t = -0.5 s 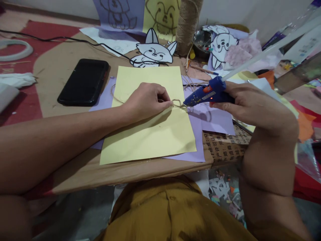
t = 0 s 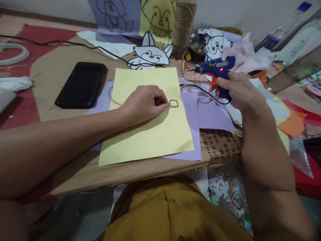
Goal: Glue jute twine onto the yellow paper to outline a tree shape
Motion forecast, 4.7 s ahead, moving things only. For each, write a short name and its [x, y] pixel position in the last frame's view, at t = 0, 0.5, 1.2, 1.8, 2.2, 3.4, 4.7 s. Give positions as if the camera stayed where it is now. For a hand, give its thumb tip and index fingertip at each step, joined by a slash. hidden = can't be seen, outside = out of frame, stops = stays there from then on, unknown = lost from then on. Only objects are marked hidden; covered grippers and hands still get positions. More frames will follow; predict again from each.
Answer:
blue hot glue gun: [219, 69] [215, 75] [209, 84] stops

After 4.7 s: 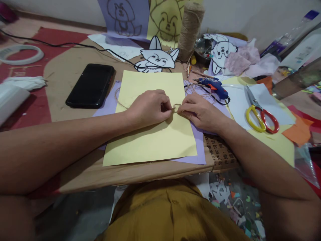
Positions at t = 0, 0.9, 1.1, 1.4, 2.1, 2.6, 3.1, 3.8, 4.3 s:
yellow paper sheet with pencil sketch: [151, 129] [151, 129] [151, 129] [151, 129] [151, 129] [151, 129] [153, 126] [198, 124] [173, 128]
jute twine strand: [176, 108] [174, 107] [172, 107] [172, 107] [176, 108] [174, 109] [175, 107] [202, 82] [177, 108]
left hand: [168, 111]/[169, 112] [165, 107]/[168, 109] [161, 105]/[166, 106] [165, 104]/[167, 106] [169, 109]/[172, 109] [168, 111]/[170, 107] [170, 111]/[169, 109] [193, 90]/[191, 90] [161, 119]/[160, 113]
right hand: [181, 113]/[178, 117] [182, 113]/[175, 114] [181, 112]/[175, 113] [181, 112]/[175, 113] [184, 111]/[181, 112] [189, 106]/[190, 104] [181, 113]/[185, 112] [206, 84]/[200, 81] [188, 103]/[184, 102]

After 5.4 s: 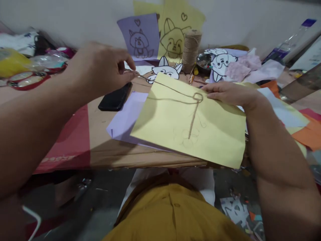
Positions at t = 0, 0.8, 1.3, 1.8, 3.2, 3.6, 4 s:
yellow paper sheet with pencil sketch: [191, 119] [177, 132] stops
jute twine strand: [195, 98] [184, 112] stops
left hand: [136, 75]/[136, 72] [178, 115]/[180, 117] [176, 112]/[178, 112] [177, 111]/[180, 112] [181, 110]/[181, 111] stops
right hand: [204, 97]/[196, 97] [190, 109]/[189, 108] [190, 111]/[189, 113] [188, 111]/[188, 110] [188, 111]/[188, 109] [188, 111]/[189, 107] [186, 111]/[188, 106]

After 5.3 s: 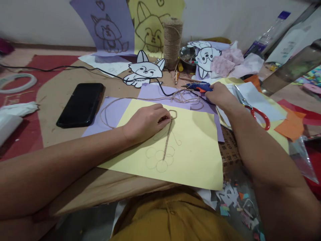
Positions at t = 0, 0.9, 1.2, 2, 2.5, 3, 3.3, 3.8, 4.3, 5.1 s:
blue hot glue gun: [202, 88] [199, 92] [195, 96] stops
right hand: [204, 95]/[205, 92] [205, 105]/[202, 100] [201, 107]/[195, 100] [201, 108]/[197, 101] [200, 108]/[199, 102] [200, 108]/[197, 103] [200, 108]/[199, 103] [199, 108]/[198, 103] [200, 107]/[196, 99] [198, 108]/[194, 100]

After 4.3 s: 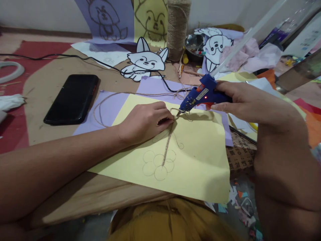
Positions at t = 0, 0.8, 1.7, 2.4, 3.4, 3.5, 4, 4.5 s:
blue hot glue gun: [203, 94] [202, 95] [232, 57] [216, 84] stops
right hand: [207, 107]/[203, 97] [205, 107]/[200, 98] [226, 73]/[231, 74] [204, 86]/[206, 84] [179, 117]/[178, 112] [179, 117]/[178, 112] [175, 116]/[178, 110] [175, 114]/[177, 107]

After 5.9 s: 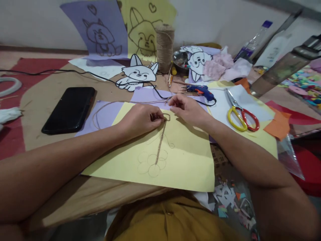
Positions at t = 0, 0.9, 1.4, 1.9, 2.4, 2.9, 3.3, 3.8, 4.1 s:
red and yellow handled scissors: [239, 110] [241, 114] [223, 131] [204, 136] [201, 134] [200, 134] [201, 133] [214, 124] [237, 108]
left hand: [162, 120]/[163, 121] [158, 120]/[162, 118] [162, 118]/[163, 118] [163, 119]/[163, 118] [163, 119]/[164, 119] [163, 119]/[164, 119] [162, 119]/[164, 118] [159, 114]/[161, 114] [158, 114]/[160, 113]
right hand: [170, 109]/[171, 107] [240, 119]/[245, 109] [231, 141]/[223, 122] [214, 144]/[204, 130] [212, 142]/[201, 130] [211, 140]/[200, 129] [211, 138]/[200, 126] [220, 131]/[213, 116] [233, 116]/[240, 106]

